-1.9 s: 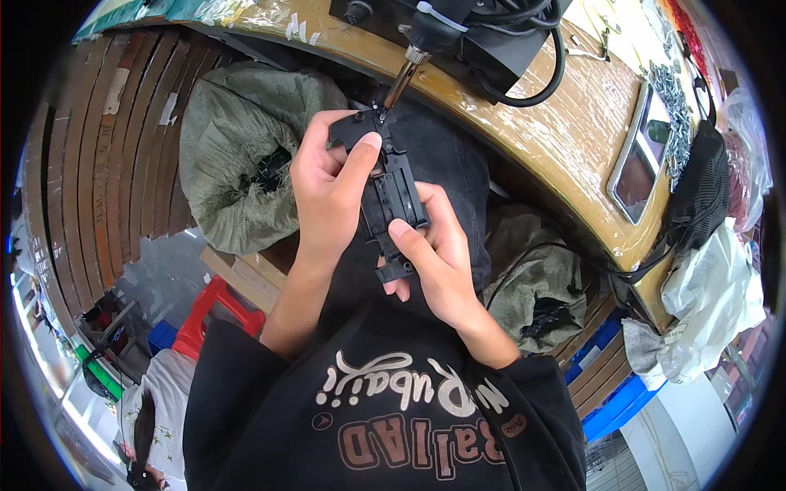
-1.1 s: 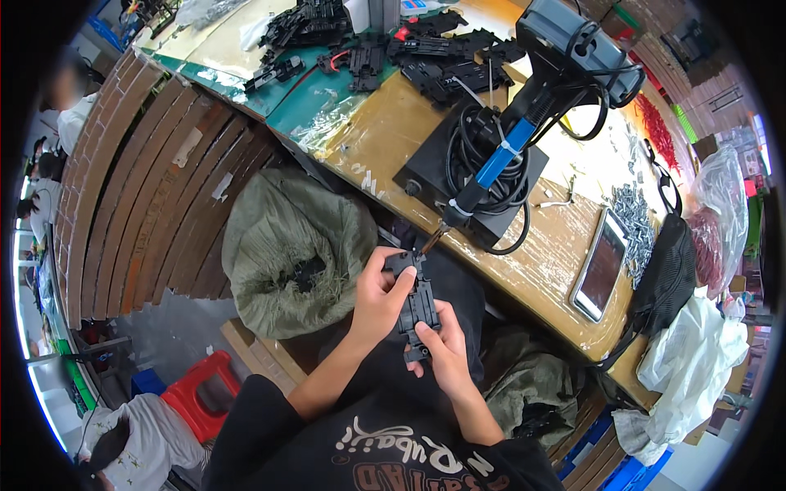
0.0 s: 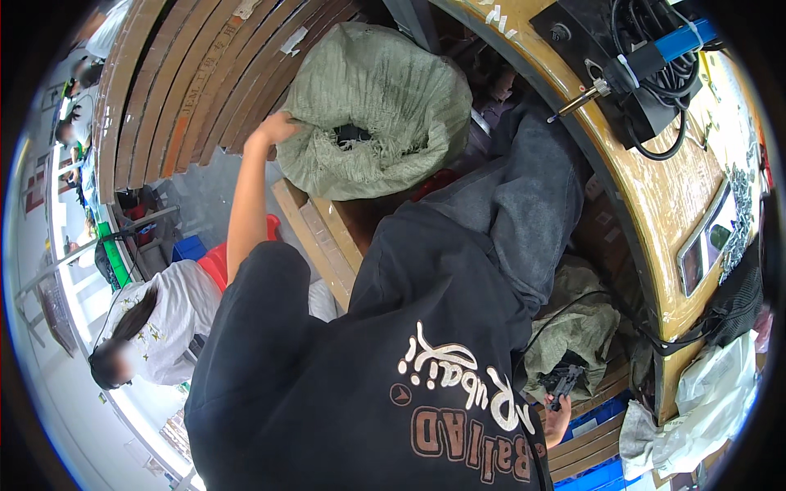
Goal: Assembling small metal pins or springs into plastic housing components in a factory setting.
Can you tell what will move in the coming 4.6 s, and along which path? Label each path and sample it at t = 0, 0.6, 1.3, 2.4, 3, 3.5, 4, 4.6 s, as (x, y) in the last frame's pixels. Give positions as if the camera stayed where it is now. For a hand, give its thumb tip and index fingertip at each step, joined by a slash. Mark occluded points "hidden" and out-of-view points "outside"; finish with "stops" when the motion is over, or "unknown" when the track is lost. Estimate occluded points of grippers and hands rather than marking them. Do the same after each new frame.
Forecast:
black plastic housing: (564, 385) (570, 398) (577, 395) (583, 394) (585, 398) (556, 363) stops
black plastic housing: hidden (347, 127) (352, 135) (188, 58) hidden outside hidden hidden
left hand: (297, 126)/(290, 115) (341, 131)/(326, 113) (354, 151)/(338, 147) (147, 69)/(142, 85) unknown
right hand: (563, 397)/(562, 393) (568, 407)/(565, 404) (578, 402)/(574, 398) (579, 402)/(576, 397) (581, 403)/(581, 398) (554, 363)/(553, 367) stops

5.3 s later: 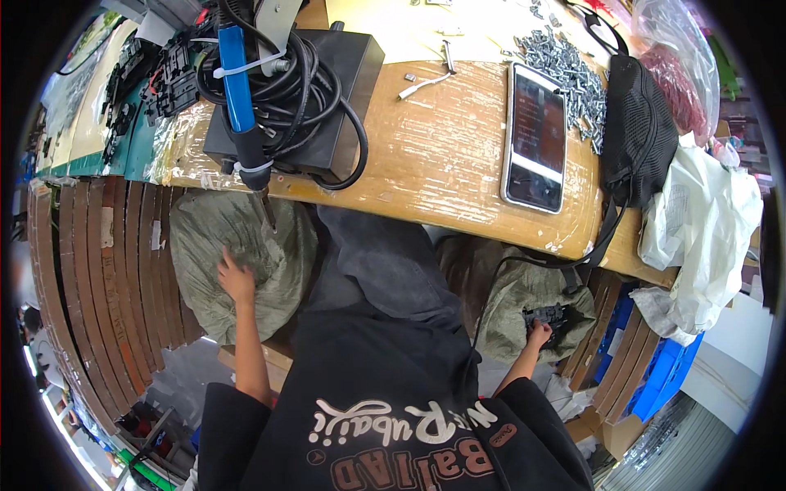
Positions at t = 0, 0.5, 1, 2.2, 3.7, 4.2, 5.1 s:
black plastic housing: hidden hidden hidden hidden hidden (368, 303) (394, 295)
small metal pin: hidden hidden hidden (586, 134) (610, 156) (543, 255) (460, 290)
left hand: (245, 267)/(225, 249) (278, 286)/(266, 285) (299, 298)/(296, 302) (190, 269)/(193, 264) (140, 133)/(128, 123) (380, 305)/(393, 284) (384, 293)/(360, 286)
right hand: (537, 318)/(544, 322) (552, 322)/(553, 324) (568, 315)/(577, 311) (589, 139)/(588, 129) (609, 161)/(613, 154) (540, 260)/(558, 251) (461, 298)/(473, 286)

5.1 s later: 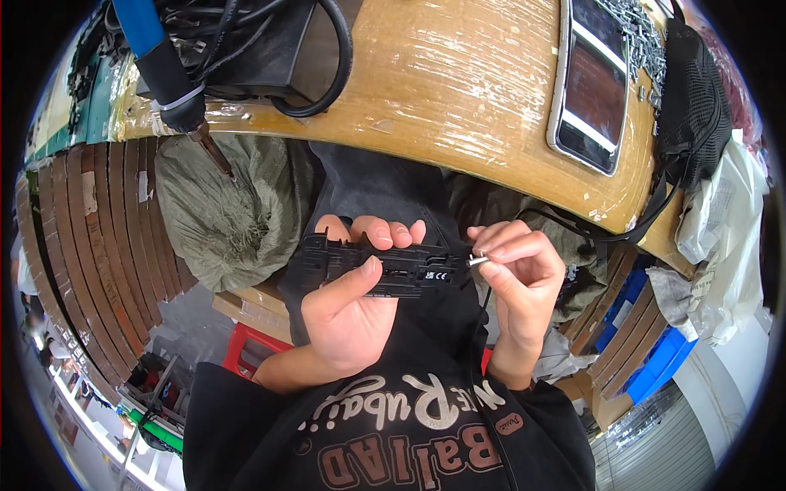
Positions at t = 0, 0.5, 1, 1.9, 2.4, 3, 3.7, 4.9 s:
black plastic housing: (391, 266) (376, 284) (383, 290) (387, 302) (353, 314) (288, 234) (286, 236) (278, 226)
small metal pin: (478, 259) (471, 261) (467, 255) (481, 268) (365, 220) (248, 176) (251, 173) hidden
left hand: (377, 265)/(345, 254) (364, 299)/(323, 285) (371, 323)/(326, 309) (383, 281)/(364, 247) (352, 280)/(394, 269) (273, 224)/(261, 185) (270, 224)/(256, 186) (258, 216)/(244, 180)
right hand: (478, 269)/(495, 256) (470, 273)/(487, 260) (470, 266)/(486, 255) (472, 272)/(470, 253) (401, 250)/(380, 238) (301, 258)/(299, 243) (303, 265)/(296, 246) (288, 254)/(288, 238)

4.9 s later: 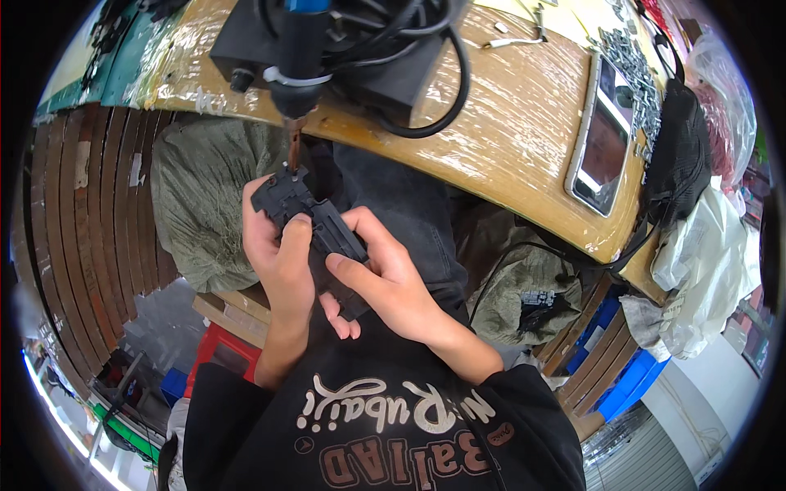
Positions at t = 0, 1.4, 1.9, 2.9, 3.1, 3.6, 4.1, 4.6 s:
black plastic housing: (319, 233) (416, 256) (379, 260) (320, 238) (318, 233) (359, 231) (542, 320) (550, 311)
small metal pin: hidden (405, 199) (357, 202) hidden hidden hidden hidden hidden
left hand: (297, 220)/(286, 181) (404, 248)/(401, 210) (370, 249)/(356, 199) (302, 229)/(283, 176) (303, 228)/(286, 174) (345, 222)/(329, 188) (138, 168)/(145, 165) (172, 10)/outside
right hand: (331, 262)/(329, 247) (424, 286)/(416, 267) (389, 286)/(380, 269) (337, 269)/(331, 257) (337, 267)/(331, 255) (378, 255)/(371, 246) (545, 327)/(543, 323) (547, 316)/(555, 317)

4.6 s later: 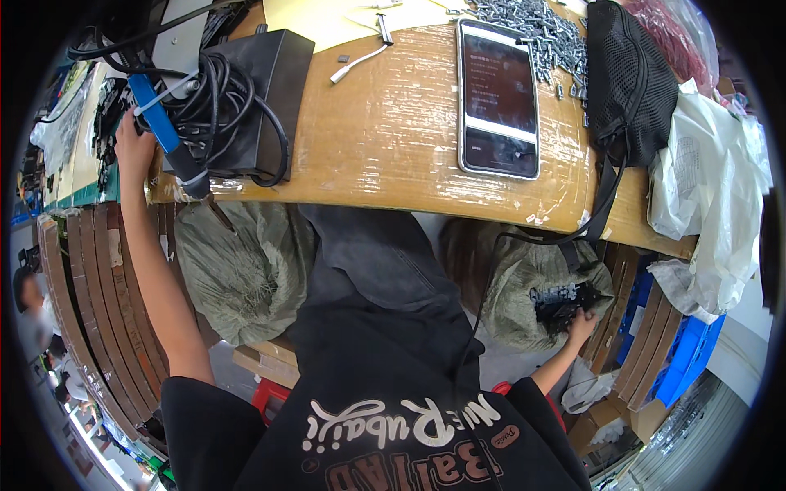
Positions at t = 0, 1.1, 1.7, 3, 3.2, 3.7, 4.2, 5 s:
black plastic housing: (129, 108) (164, 301) (392, 295) (324, 294) (322, 309) (324, 324) (329, 327) (335, 324)
small metal pin: hidden (555, 94) (563, 151) (418, 288) (409, 290) stops
left hand: (149, 124)/(134, 109) (181, 317)/(163, 264) (412, 331)/(397, 267) (350, 303)/(291, 235) (375, 321)/(288, 247) (375, 326)/(357, 286) (375, 332)/(361, 294) (381, 328)/(367, 292)
right hand: (579, 310)/(589, 308) (559, 102)/(562, 93) (565, 162)/(569, 150) (426, 296)/(438, 273) (419, 298)/(430, 274) (410, 292)/(425, 279) (411, 296)/(426, 282) (407, 296)/(416, 284)

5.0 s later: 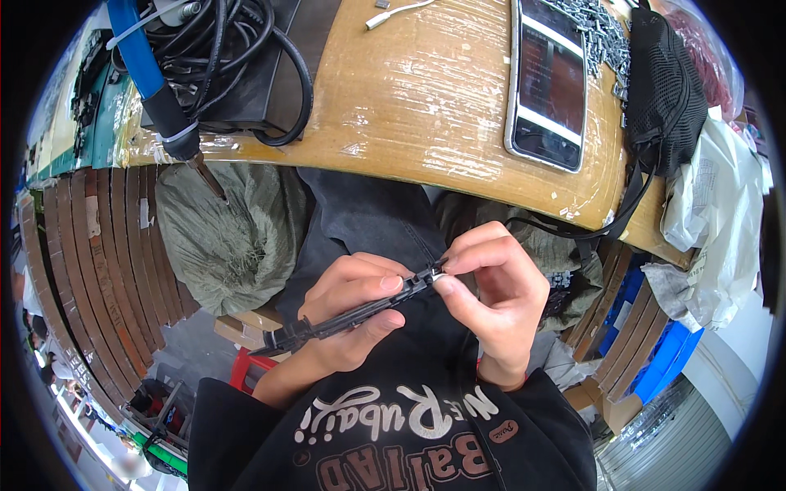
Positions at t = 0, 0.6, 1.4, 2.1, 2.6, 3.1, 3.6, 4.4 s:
black plastic housing: (354, 315) (354, 316) (342, 287) (321, 304) (326, 313) (331, 316) (318, 331) (279, 258)
small metal pin: (437, 276) (433, 271) (402, 262) (406, 273) (410, 280) (410, 282) (336, 244) (250, 196)
left hand: (405, 321)/(395, 280) (402, 325)/(394, 287) (406, 283)/(387, 250) (402, 291)/(388, 260) (403, 295)/(395, 270) (402, 298)/(400, 275) (335, 248)/(379, 291) (266, 222)/(267, 215)
right hand: (436, 285)/(450, 273) (430, 282)/(452, 266) (407, 270)/(411, 244) (399, 279)/(417, 252) (409, 283)/(428, 268) (406, 285)/(420, 268) (380, 287)/(372, 271) (303, 273)/(318, 251)

